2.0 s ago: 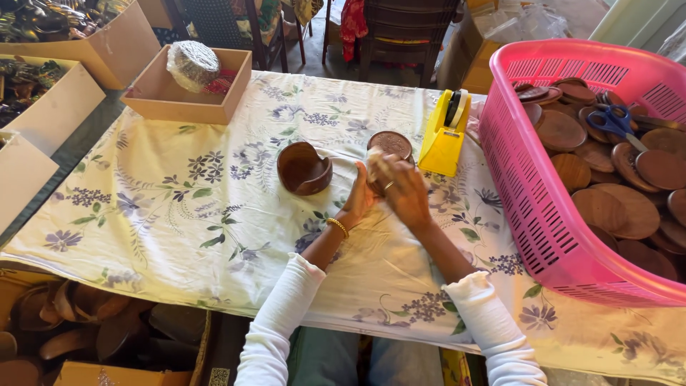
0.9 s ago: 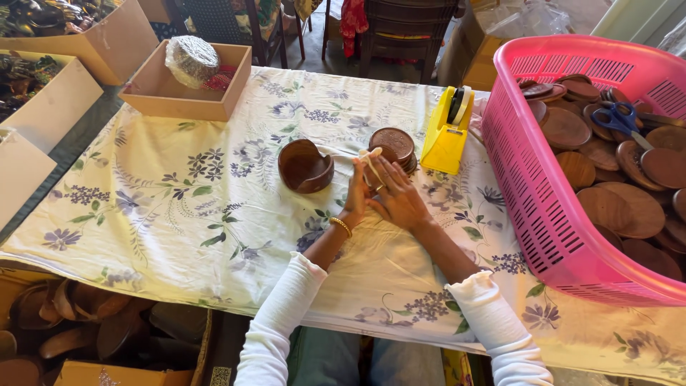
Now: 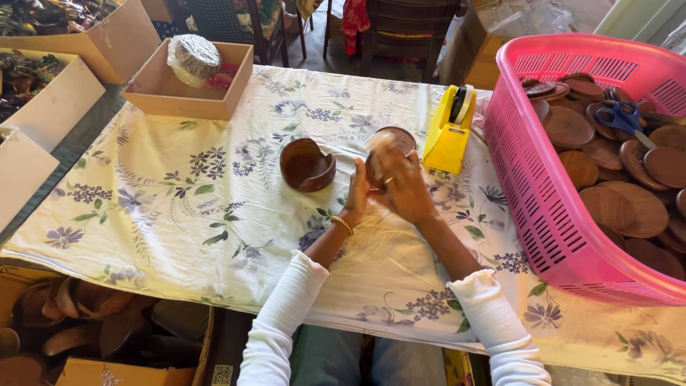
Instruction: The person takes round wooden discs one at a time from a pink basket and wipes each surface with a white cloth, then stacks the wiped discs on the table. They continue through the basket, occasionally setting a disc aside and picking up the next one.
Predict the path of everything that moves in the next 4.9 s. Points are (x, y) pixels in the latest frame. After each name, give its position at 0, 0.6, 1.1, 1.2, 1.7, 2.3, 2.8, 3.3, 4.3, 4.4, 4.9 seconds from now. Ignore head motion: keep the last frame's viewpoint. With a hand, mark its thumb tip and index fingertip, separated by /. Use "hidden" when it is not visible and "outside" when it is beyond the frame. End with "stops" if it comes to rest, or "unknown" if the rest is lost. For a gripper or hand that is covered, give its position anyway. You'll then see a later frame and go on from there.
white cloth: (381, 143) (367, 155) (383, 142) (384, 146) (358, 157) (388, 171) (399, 165) (382, 161) (382, 159) (396, 156) (393, 154)
left hand: (355, 161)/(378, 154) (359, 160)/(380, 154) (359, 160)/(381, 159) (352, 159)/(373, 152) (344, 159)/(367, 152) (358, 159)/(386, 156) (372, 161)/(381, 159) (358, 160)/(373, 161) (356, 159)/(370, 159) stops
right hand: (366, 203)/(369, 161) (366, 199)/(371, 161) (370, 190)/(375, 153) (375, 186)/(388, 148) (368, 205)/(365, 169) (388, 182)/(392, 165) (399, 170)/(397, 160) (390, 184)/(376, 168) (396, 182)/(376, 166) (401, 170)/(396, 157) (396, 174)/(388, 163)

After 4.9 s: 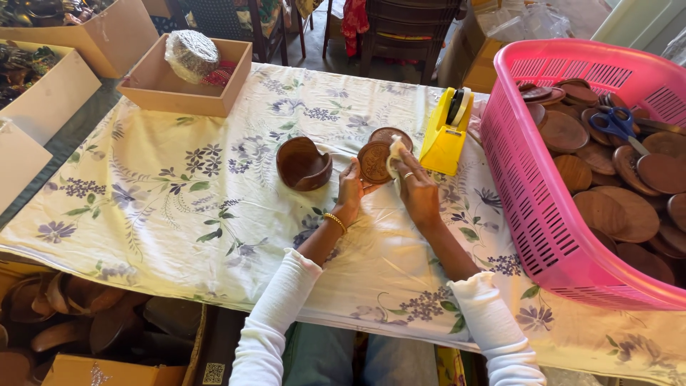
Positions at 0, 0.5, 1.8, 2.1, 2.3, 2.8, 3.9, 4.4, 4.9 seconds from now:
white cloth: (396, 153) (401, 156) (381, 149) (379, 152) (381, 168) (389, 153) (383, 167) (382, 169) (396, 206)
round wooden disc: (375, 163) (388, 173) (378, 179) (374, 171) (373, 168) (384, 184) hidden hidden (389, 191)
left hand: (354, 157)/(370, 156) (369, 161)/(382, 164) (370, 161)/(379, 184) (350, 155)/(384, 158) (364, 154)/(378, 157) (376, 168)/(397, 172) (377, 172)/(393, 171) (379, 175)/(399, 174) (399, 197)/(401, 192)
right hand: (398, 173)/(391, 162) (411, 178)/(401, 153) (378, 184)/(377, 160) (369, 200)/(381, 155) (392, 181)/(377, 160) (379, 191)/(394, 157) (373, 185)/(373, 161) (377, 191)/(376, 165) (398, 180)/(397, 170)

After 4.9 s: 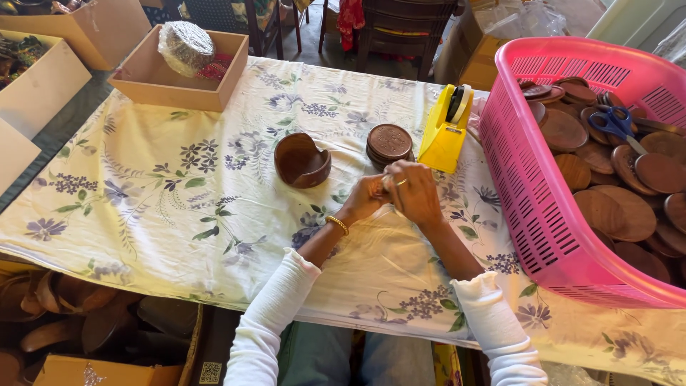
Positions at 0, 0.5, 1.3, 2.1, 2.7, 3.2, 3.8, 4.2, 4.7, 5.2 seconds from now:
white cloth: (393, 199) (412, 201) (408, 175) (392, 180) (410, 168) (400, 167) (401, 166) (398, 166) (414, 169) (394, 152)
left hand: (396, 192)/(398, 187) (401, 204)/(399, 175) (401, 186)/(397, 167) (388, 189)/(392, 178) (393, 180)/(392, 162) (398, 194)/(399, 183) (399, 190)/(400, 178) (401, 190)/(400, 176) (402, 185)/(402, 185) (368, 162)/(385, 169)
right hand: (396, 173)/(395, 163) (422, 161)/(416, 173) (416, 162)/(403, 173) (397, 175)/(398, 163) (408, 164)/(401, 170) (402, 171)/(398, 163) (410, 163)/(400, 160) (402, 174)/(403, 163) (414, 166)/(415, 167) (378, 190)/(391, 162)

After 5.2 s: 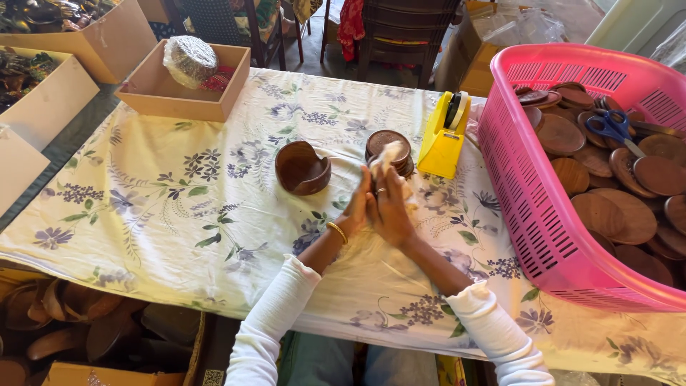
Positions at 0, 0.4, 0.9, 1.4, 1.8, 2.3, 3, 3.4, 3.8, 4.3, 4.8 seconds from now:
white cloth: (389, 157) (397, 157) (377, 182) (376, 162) (398, 170) (399, 171) (381, 176) (385, 174) (402, 164) (381, 155) (391, 176)
round wooden disc: (372, 183) (383, 184) (374, 169) (370, 183) (386, 178) (388, 182) (384, 180) (382, 190) (392, 186) (378, 182) (383, 178)
left hand: (365, 166)/(381, 173) (367, 167)/(390, 165) (350, 163)/(379, 163) (354, 167)/(382, 166) (360, 167)/(390, 167) (363, 167)/(392, 170) (360, 166)/(390, 171) (367, 170)/(396, 175) (364, 168)/(395, 168) (354, 165)/(381, 159) (361, 168)/(389, 165)
right hand: (374, 194)/(386, 166) (396, 174)/(399, 156) (376, 205)/(373, 173) (376, 200)/(372, 165) (402, 177)/(401, 159) (400, 172)/(403, 153) (385, 189)/(374, 176) (394, 187)/(388, 166) (416, 181)/(396, 158) (379, 189)/(368, 165) (394, 177)/(389, 154)

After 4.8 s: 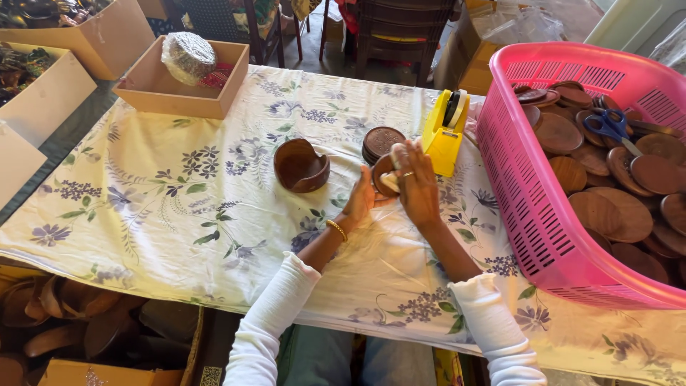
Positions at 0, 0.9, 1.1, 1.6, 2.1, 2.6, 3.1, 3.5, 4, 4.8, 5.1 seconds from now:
white cloth: (393, 174) (398, 164) (398, 184) (385, 160) (370, 166) (374, 168) (376, 186) (388, 177) (380, 176) (399, 163) (392, 159)
round wooden disc: (385, 176) (385, 180) (388, 175) (376, 185) (364, 180) (364, 184) (372, 190) (378, 191) (365, 177) (377, 186) (369, 176)
left hand: (363, 166)/(390, 163) (387, 190)/(392, 165) (389, 182)/(386, 165) (382, 187)/(384, 179) (361, 160)/(363, 144) (347, 162)/(386, 167) (352, 166)/(385, 180) (362, 170)/(391, 183) (344, 162)/(366, 179) (354, 170)/(370, 182) (343, 163)/(373, 161)
right hand: (396, 175)/(392, 152) (391, 177)/(389, 161) (403, 171)/(401, 162) (382, 182)/(373, 169) (363, 199)/(372, 165) (370, 191)/(360, 170) (371, 194)/(369, 179) (391, 180)/(384, 166) (382, 187)/(373, 176) (391, 183)/(382, 165) (369, 196)/(367, 172)

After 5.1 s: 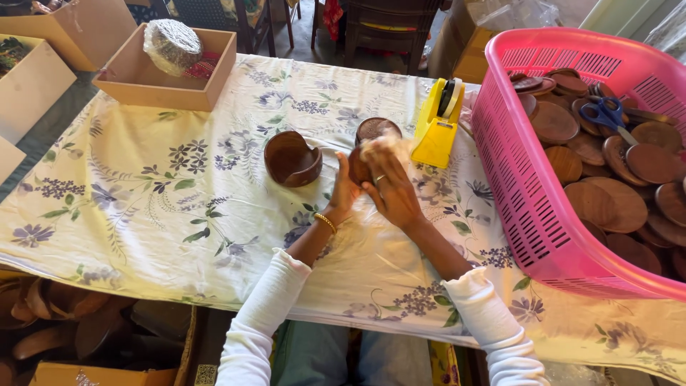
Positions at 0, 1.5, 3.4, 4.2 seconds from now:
white cloth: (386, 149) (360, 183) (357, 155) (355, 151)
round wooden disc: (362, 166) (277, 150) (281, 156) (281, 156)
left hand: (336, 153)/(367, 150) (266, 138)/(255, 127) (103, 299)/(87, 296) outside
right hand: (362, 186)/(360, 162) (369, 198)/(352, 186) (361, 168)/(363, 154) (360, 165)/(361, 149)

